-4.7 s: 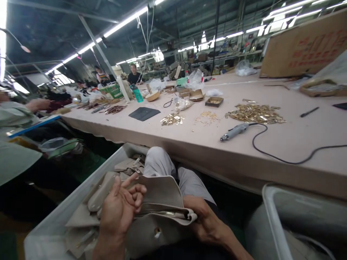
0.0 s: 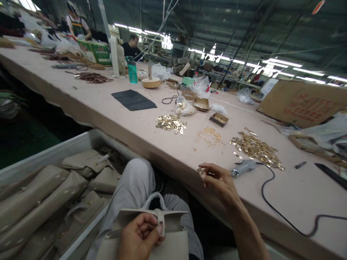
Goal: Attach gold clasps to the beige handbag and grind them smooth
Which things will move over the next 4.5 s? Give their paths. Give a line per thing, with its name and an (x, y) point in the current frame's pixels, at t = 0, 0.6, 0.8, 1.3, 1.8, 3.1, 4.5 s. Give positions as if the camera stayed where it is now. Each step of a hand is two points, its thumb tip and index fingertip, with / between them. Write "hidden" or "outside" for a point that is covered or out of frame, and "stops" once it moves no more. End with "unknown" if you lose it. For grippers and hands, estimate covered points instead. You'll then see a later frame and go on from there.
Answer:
beige handbag: (152, 242) outside outside outside outside outside outside
gold clasp plate: (201, 173) (178, 203) (173, 209) (160, 216) (158, 220) (159, 223) (165, 219)
left hand: (166, 224)/(156, 227) (166, 217)/(160, 217) (164, 217)/(159, 216) (160, 221)/(158, 218) (160, 221)/(157, 218) (157, 220)/(160, 215) (164, 220)/(169, 221)
right hand: (202, 176)/(199, 168) (180, 201)/(181, 196) (173, 206)/(174, 201) (160, 212)/(161, 210) (159, 216)/(159, 212) (165, 228)/(155, 224) (168, 217)/(167, 218)

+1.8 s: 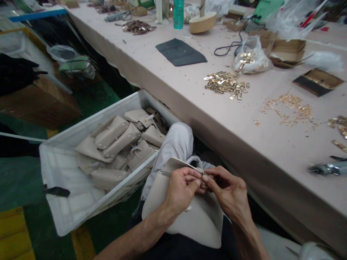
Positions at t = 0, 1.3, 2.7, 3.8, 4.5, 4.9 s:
beige handbag: (184, 208) (185, 208) (189, 216) (188, 218) (189, 217) (188, 213)
gold clasp plate: (203, 180) (206, 183) (212, 183) (211, 185) stops
left hand: (205, 182)/(202, 178) (204, 181)/(206, 177) (211, 183)/(213, 185) (209, 182)/(211, 194) (212, 183)/(215, 191) (209, 188)/(213, 184)
right hand: (205, 177)/(204, 174) (210, 189)/(203, 184) (217, 183)/(214, 183) (214, 184)/(213, 182) (214, 181)/(214, 175) (215, 181)/(216, 176)

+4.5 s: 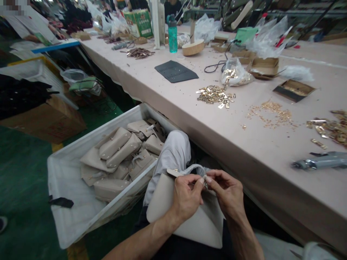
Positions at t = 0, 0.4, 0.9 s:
left hand: (205, 180)/(209, 187) (203, 186)/(208, 183) (210, 187)/(207, 184)

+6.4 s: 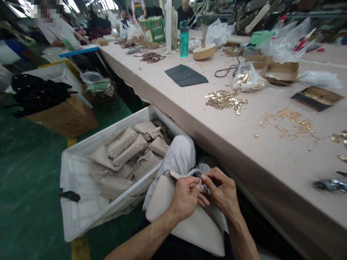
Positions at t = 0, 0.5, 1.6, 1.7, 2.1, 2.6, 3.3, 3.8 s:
gold clasp backing plate: (200, 176) (212, 180) (202, 183) stops
right hand: (204, 176)/(203, 180) (214, 180)/(213, 175) (207, 180)/(204, 176) (207, 180)/(204, 176) (207, 180)/(206, 178) (207, 181)/(205, 178) stops

